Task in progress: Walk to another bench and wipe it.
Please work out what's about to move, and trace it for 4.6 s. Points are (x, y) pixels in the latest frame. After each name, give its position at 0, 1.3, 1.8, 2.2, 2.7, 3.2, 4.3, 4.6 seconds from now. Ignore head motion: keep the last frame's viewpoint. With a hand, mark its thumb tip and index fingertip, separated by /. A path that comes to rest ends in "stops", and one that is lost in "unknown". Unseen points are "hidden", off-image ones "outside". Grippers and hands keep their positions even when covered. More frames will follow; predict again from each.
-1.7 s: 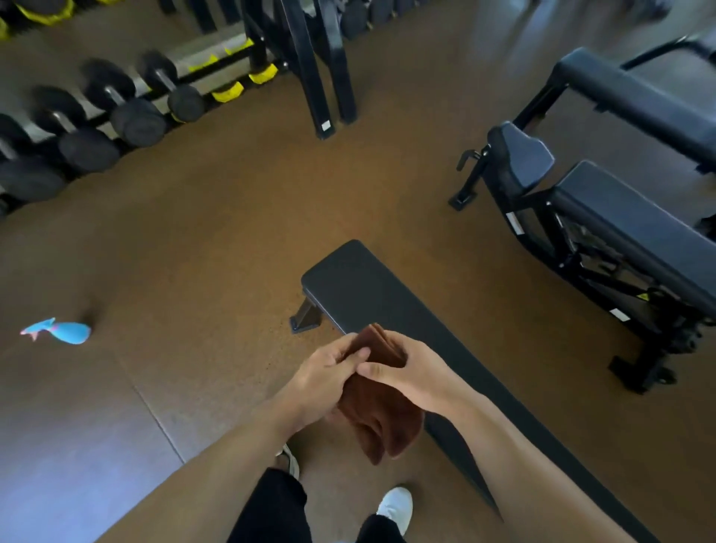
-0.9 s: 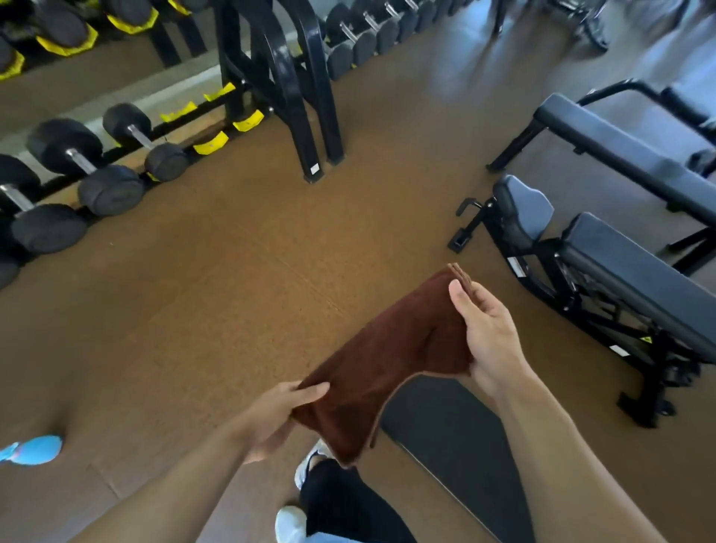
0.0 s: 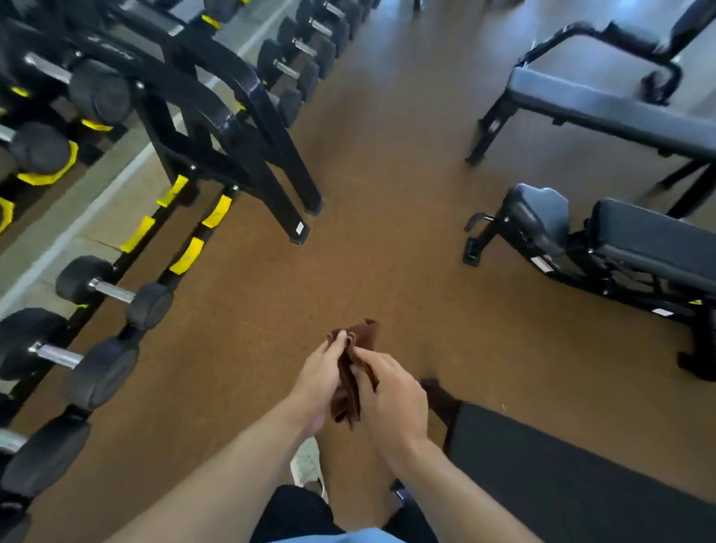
brown cleaning cloth: (351, 372) (575, 187) (559, 182) (541, 195) (539, 206) (527, 190) (559, 215) (561, 196)
left hand: (344, 333)/(360, 344) (569, 167)/(570, 170) (556, 164)/(550, 176) (513, 177)/(499, 185) (509, 178)/(500, 187) (511, 176)/(496, 179) (528, 187)/(524, 184) (528, 187)/(524, 184)
right hand: (357, 364)/(350, 345) (592, 185)/(582, 195) (571, 187)/(569, 183) (534, 191)/(546, 192) (532, 209)/(538, 203) (524, 180)/(526, 191) (547, 218)/(557, 210) (557, 191)/(565, 193)

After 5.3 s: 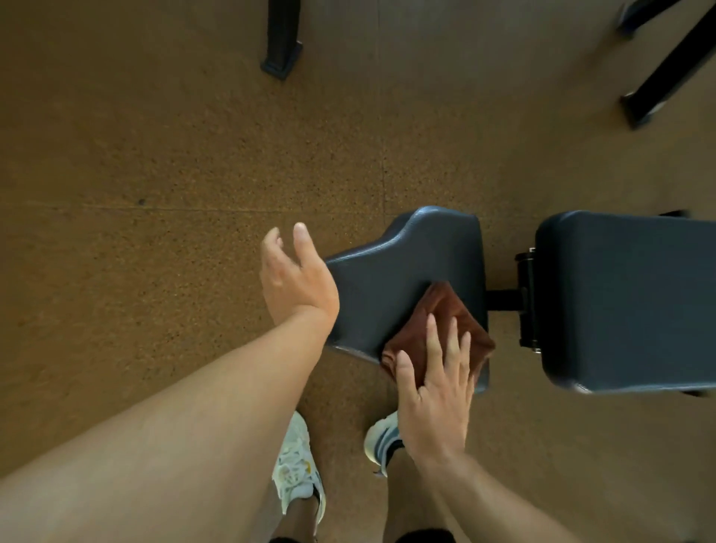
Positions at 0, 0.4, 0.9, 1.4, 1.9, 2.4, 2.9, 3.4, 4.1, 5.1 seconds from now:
brown cleaning cloth: (437, 336) (352, 266) (453, 367) (553, 403) (639, 318) (639, 348) (666, 354) (629, 256) (660, 325) outside
left hand: (296, 228)/(275, 227) (226, 303)/(207, 296) (398, 337)/(368, 257) (411, 341)/(383, 258) (623, 271)/(570, 242) (610, 212)/(543, 209) (613, 210)/(537, 208) (572, 203)/(533, 236) (633, 257)/(606, 218) (699, 374)/(692, 248)
right hand: (407, 354)/(432, 315) (299, 279)/(307, 243) (410, 398)/(440, 354) (546, 404)/(579, 376) (585, 299)/(620, 261) (601, 371)/(602, 321) (629, 386)/(634, 331) (590, 265)/(593, 218) (621, 338)/(634, 288) outside

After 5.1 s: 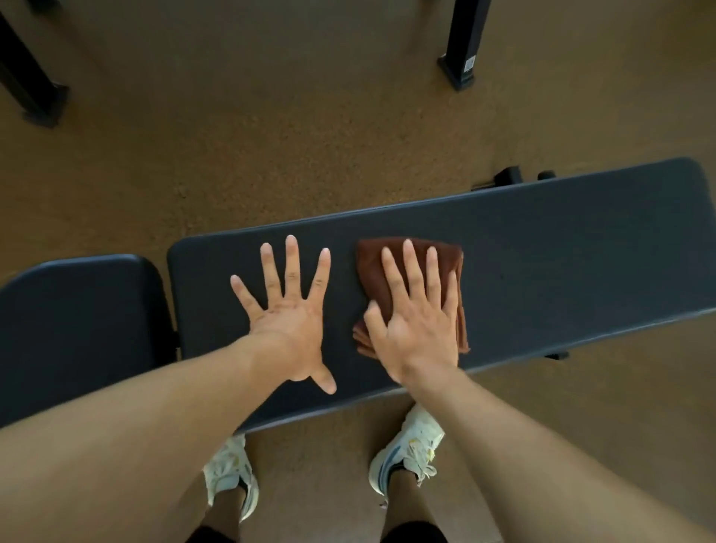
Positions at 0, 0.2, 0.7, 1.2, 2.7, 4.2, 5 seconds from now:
brown cleaning cloth: (412, 293) (413, 238) (446, 221) (316, 339) (581, 274) (428, 305) (669, 261)
left hand: (339, 390)/(314, 249) (341, 392)/(318, 248) (339, 394)/(312, 248) (259, 439)/(162, 388) (550, 316)/(431, 249) (422, 312)/(365, 297) (626, 290)/(578, 205)
right hand: (374, 301)/(391, 249) (378, 250)/(388, 199) (415, 222)/(428, 177) (285, 363)/(279, 303) (554, 298)/(551, 245) (408, 367)/(382, 319) (645, 293)/(637, 244)

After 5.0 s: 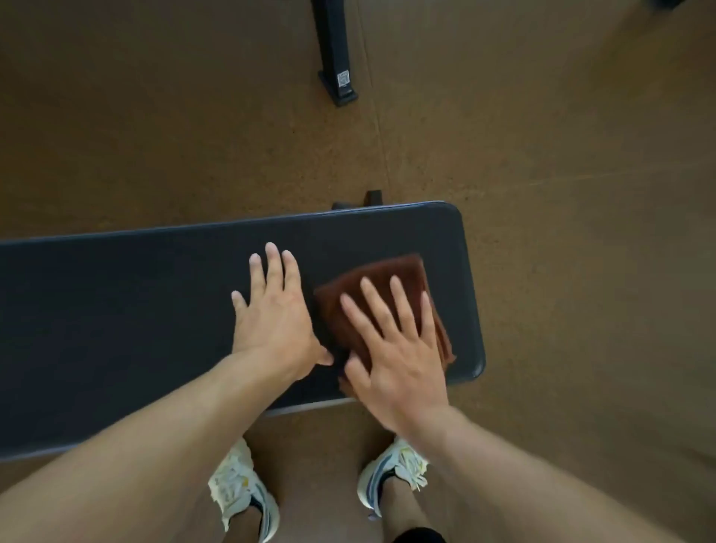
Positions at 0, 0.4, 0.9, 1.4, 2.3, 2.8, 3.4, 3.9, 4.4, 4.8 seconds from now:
brown cleaning cloth: (384, 319) (361, 241) (466, 372) (379, 473) (410, 409) (523, 321) (438, 376) (416, 344) (318, 283) (430, 295)
left hand: (332, 350)/(282, 247) (330, 365)/(284, 247) (331, 365)/(282, 246) (362, 370)/(355, 348) (386, 401)/(413, 405) (317, 281)/(374, 259) (275, 376)/(250, 233) (274, 384)/(242, 235) (287, 384)/(250, 238) (276, 382)/(245, 238)
right hand: (352, 355)/(349, 297) (325, 264)/(320, 212) (446, 385)/(489, 347) (395, 440)/(353, 417) (397, 413)/(385, 417) (613, 309)/(572, 296) (408, 423)/(395, 386) (437, 313)/(498, 329) (274, 298)/(290, 247) (412, 277)/(450, 244)

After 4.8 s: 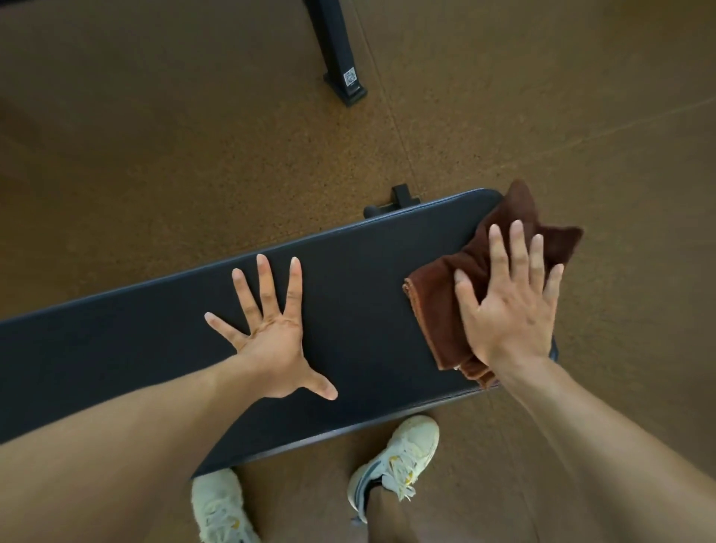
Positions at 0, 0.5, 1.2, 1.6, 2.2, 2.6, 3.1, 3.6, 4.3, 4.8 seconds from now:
brown cleaning cloth: (487, 289) (336, 303) (247, 301) (469, 302) (350, 353) outside outside (145, 406) outside outside
left hand: (344, 400)/(290, 261) (257, 412)/(206, 319) (188, 382)/(158, 303) (301, 369)/(256, 296) (222, 365)/(217, 298) outside outside (2, 461)/(7, 386) outside outside
right hand: (465, 274)/(500, 232) (283, 299)/(327, 256) (212, 278)/(225, 233) (461, 288)/(493, 249) (305, 354)/(347, 318) outside outside (123, 434)/(140, 375) outside outside

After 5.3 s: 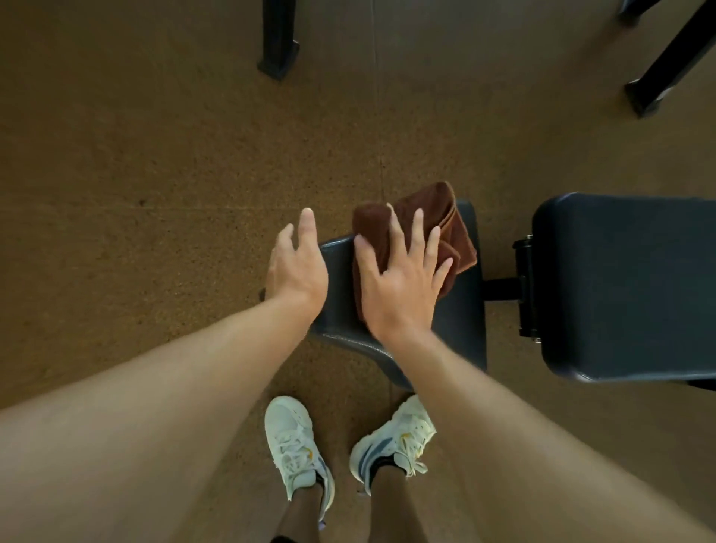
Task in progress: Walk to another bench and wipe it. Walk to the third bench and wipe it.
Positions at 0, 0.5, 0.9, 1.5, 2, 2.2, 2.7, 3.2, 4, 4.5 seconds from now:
brown cleaning cloth: (412, 246) (440, 225) (393, 221) (406, 215) (473, 351) (407, 369) outside hidden hidden hidden
left hand: (305, 209)/(291, 223) (300, 213)/(298, 235) (269, 227)/(262, 231) (270, 229)/(253, 229) (288, 238)/(296, 243) (296, 238)/(279, 237) unknown
right hand: (359, 239)/(386, 207) (409, 211)/(432, 185) (359, 241)/(356, 228) (396, 200)/(394, 201) (481, 335)/(491, 346) (418, 339)/(457, 367) unknown

